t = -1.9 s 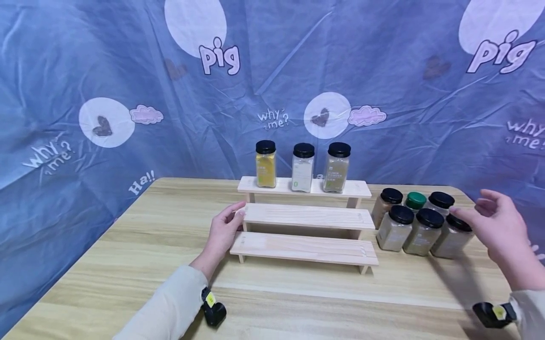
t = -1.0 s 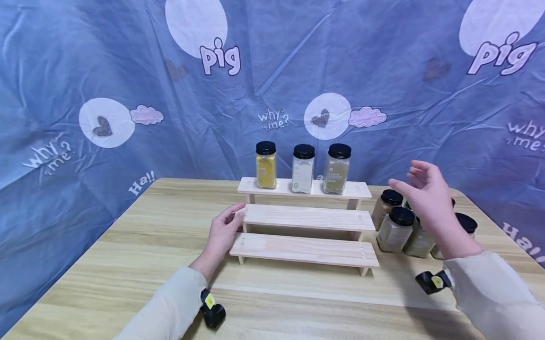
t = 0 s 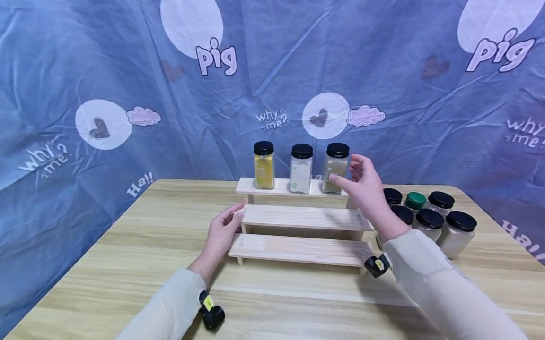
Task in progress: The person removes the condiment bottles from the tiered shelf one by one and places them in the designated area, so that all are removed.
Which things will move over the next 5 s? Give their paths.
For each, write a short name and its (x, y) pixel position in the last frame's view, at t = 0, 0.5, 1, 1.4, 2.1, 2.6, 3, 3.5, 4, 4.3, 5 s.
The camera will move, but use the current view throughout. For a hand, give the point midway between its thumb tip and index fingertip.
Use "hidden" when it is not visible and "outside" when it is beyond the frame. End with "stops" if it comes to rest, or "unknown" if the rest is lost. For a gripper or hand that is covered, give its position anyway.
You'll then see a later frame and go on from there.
black-lidded jar of brown spice: (336, 168) (335, 168) (335, 168) (336, 168) (346, 162) (359, 163) (372, 167) (397, 184) (416, 204) (421, 214) (416, 234)
right hand: (350, 165) (339, 166) (338, 169) (339, 170) (348, 164) (358, 162) (370, 167) (396, 181) (413, 206) (417, 216) (411, 242)

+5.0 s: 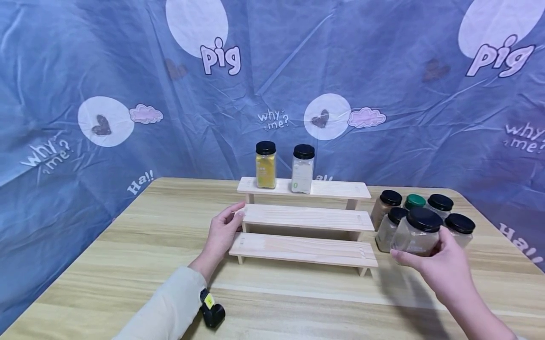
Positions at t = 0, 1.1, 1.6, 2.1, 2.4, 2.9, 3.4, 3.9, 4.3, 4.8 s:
black-lidded jar of brown spice: (416, 235) (411, 248) (409, 250) stops
right hand: (411, 243) (409, 255) (408, 258) (407, 260) (406, 259) (407, 258) (415, 250) (421, 229) (415, 209) (405, 186)

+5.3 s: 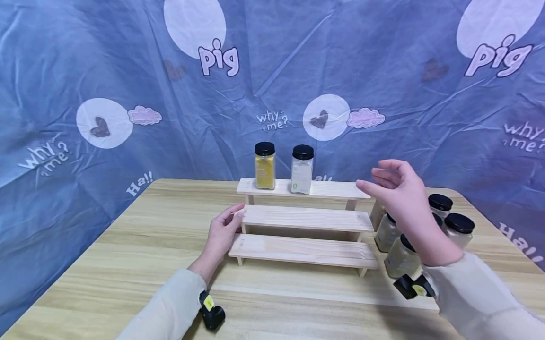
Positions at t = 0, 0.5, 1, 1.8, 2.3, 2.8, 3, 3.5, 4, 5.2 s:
black-lidded jar of white powder: (301, 169) (301, 169) (301, 169) (301, 169) (301, 169) (301, 170) (302, 170) (303, 169) (312, 166) (340, 166)
right hand: (375, 172) (348, 169) (326, 167) (303, 162) (304, 166) (304, 166) (304, 167) (306, 166) (315, 163) (341, 164)

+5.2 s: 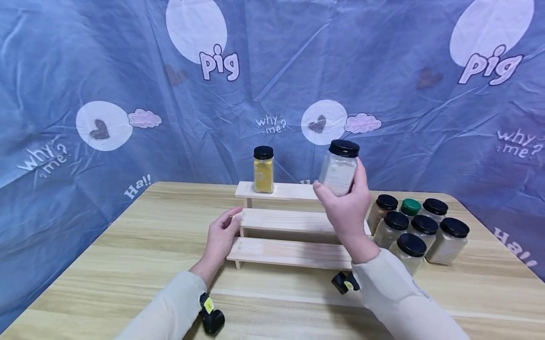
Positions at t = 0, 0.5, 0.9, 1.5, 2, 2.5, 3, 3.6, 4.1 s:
black-lidded jar of white powder: (338, 170) (364, 178) (387, 187) (424, 205) (441, 221) (452, 234) (465, 241) (454, 248) (447, 259)
right hand: (338, 167) (362, 175) (384, 186) (421, 205) (438, 222) (448, 233) (459, 240) (451, 254) (445, 263)

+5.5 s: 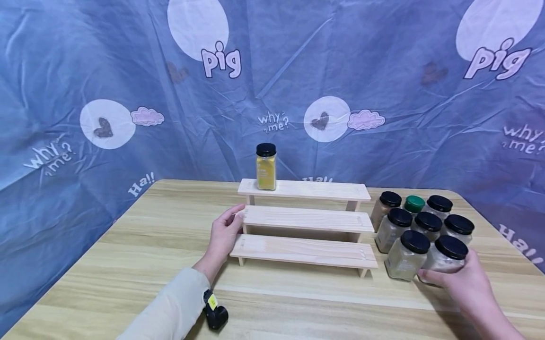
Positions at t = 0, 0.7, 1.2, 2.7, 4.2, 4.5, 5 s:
right hand: (438, 267) (455, 246) (471, 214) (367, 168) (279, 166) (274, 166) (270, 166)

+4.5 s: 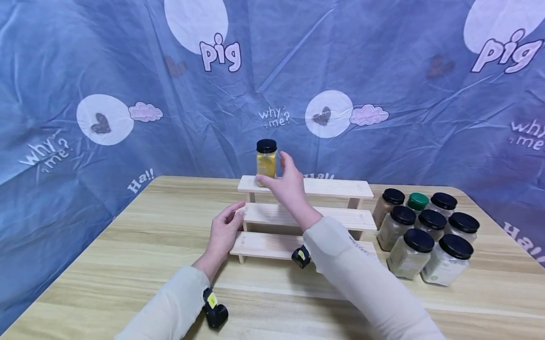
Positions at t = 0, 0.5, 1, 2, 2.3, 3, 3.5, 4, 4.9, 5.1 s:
black-lidded jar of yellow spice: (267, 162) (266, 162) (266, 163) (273, 161) (278, 162) (295, 169) (315, 176) (347, 185) (427, 211) (448, 221)
right hand: (275, 163) (270, 163) (269, 164) (278, 162) (282, 163) (298, 174) (316, 181) (347, 190) (427, 217) (447, 226)

